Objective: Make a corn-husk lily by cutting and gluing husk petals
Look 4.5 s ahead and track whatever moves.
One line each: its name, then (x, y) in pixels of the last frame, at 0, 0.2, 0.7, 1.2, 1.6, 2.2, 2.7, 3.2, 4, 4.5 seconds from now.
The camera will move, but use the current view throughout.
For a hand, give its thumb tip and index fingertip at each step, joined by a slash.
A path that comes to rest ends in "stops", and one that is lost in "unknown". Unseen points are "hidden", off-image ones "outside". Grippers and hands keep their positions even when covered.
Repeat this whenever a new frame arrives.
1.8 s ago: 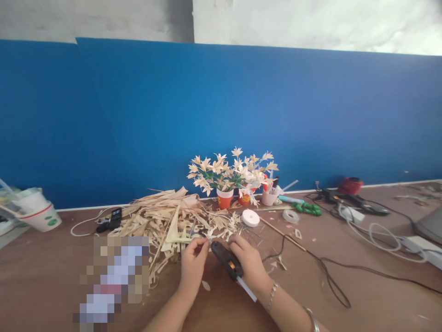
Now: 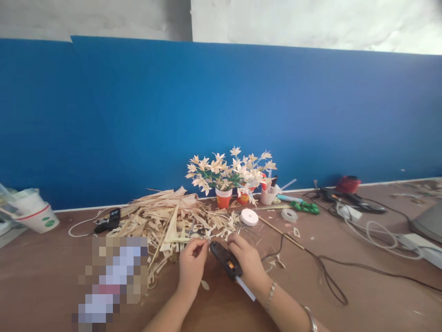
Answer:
small corn-husk lily flower: (209, 238) (209, 238) (208, 239) (209, 239) (207, 236) (216, 244) (218, 243) (207, 238) stops
black hot glue gun: (226, 259) (226, 259) (226, 259) (226, 259) (229, 262) (237, 246) (239, 244) (228, 258) stops
right hand: (229, 259)/(227, 257) (229, 259)/(227, 258) (229, 259)/(227, 257) (229, 259)/(227, 257) (226, 259)/(227, 260) (222, 248)/(221, 247) (224, 245)/(225, 248) (229, 261)/(230, 263) stops

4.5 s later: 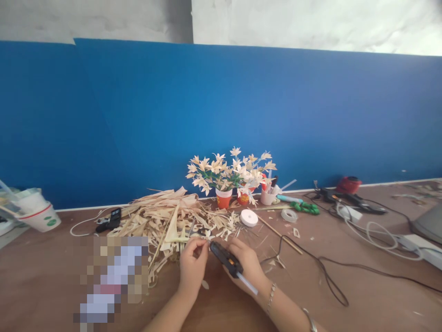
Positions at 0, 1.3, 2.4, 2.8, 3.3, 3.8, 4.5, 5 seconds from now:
black hot glue gun: (226, 258) (226, 259) (227, 257) (240, 249) (274, 233) (278, 237) stops
single cut husk petal: (205, 284) (205, 284) (205, 284) (205, 284) (205, 284) (203, 282) (211, 241) hidden
left hand: (207, 243)/(209, 248) (207, 243)/(209, 247) (207, 242)/(209, 247) (207, 242)/(208, 245) (205, 241)/(206, 242) (202, 238)/(202, 239) (207, 243)/(210, 246) (208, 245)/(211, 248)
right hand: (229, 262)/(228, 263) (227, 263)/(227, 263) (229, 262)/(229, 262) (238, 249)/(239, 245) (282, 244)/(284, 232) (207, 283)/(203, 280) (217, 244)/(215, 246) (219, 242)/(215, 243)

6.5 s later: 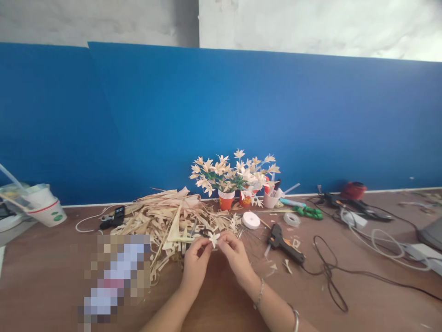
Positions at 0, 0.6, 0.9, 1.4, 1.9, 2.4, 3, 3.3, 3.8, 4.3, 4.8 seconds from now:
left hand: (211, 244)/(213, 245) (211, 243)/(206, 238) (208, 241)/(207, 240) (214, 245)/(214, 244) (214, 248)/(214, 247) (215, 248)/(216, 247) (216, 246)/(215, 248) (215, 247)/(215, 246) (213, 248)/(214, 250) (210, 249)/(212, 254) (212, 252)/(214, 260)
right hand: (219, 240)/(221, 250) (220, 241)/(224, 250) (223, 240)/(221, 243) (217, 244)/(217, 249) (220, 246)/(216, 247) (221, 246)/(217, 248) (223, 245)/(220, 242) (219, 240)/(220, 250) (220, 245)/(220, 252) (219, 255)/(215, 248) (216, 252)/(216, 252)

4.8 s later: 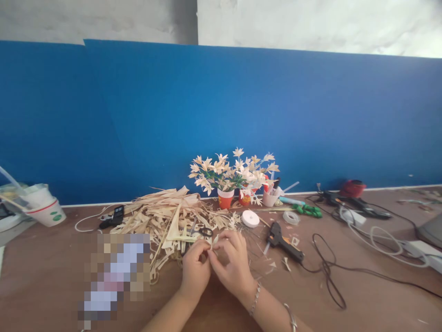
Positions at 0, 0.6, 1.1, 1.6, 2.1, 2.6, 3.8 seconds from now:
small corn-husk lily flower: (212, 243) (211, 243) (211, 243) (212, 242) (200, 234) (199, 230) (180, 227)
black-handled scissors: (201, 231) (201, 231) (201, 231) (201, 231) (201, 231) (203, 237) (218, 237)
left hand: (211, 251)/(213, 258) (209, 248)/(210, 255) (211, 248)/(212, 257) (212, 248)/(213, 258) (202, 238)/(202, 240) (198, 233)/(198, 234) (186, 231)/(185, 231)
right hand: (215, 250)/(215, 251) (222, 243)/(221, 245) (217, 251)/(214, 252) (217, 250)/(214, 251) (224, 235)/(218, 233) (201, 237)/(201, 231) (223, 229)/(222, 219)

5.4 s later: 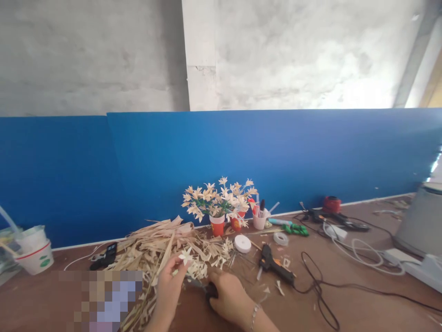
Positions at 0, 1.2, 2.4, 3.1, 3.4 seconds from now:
small corn-husk lily flower: (186, 257) (206, 245) (204, 266) (208, 268) (208, 269)
black-handled scissors: (211, 288) (204, 296) stops
left hand: (188, 259)/(185, 259) (210, 247)/(210, 251) (208, 269)/(204, 276) (210, 271)/(208, 275) (209, 273)/(208, 276)
right hand: (216, 299)/(209, 289) (240, 258)/(235, 261) (244, 272)/(240, 272) (222, 267)/(222, 267) (212, 266)/(213, 272)

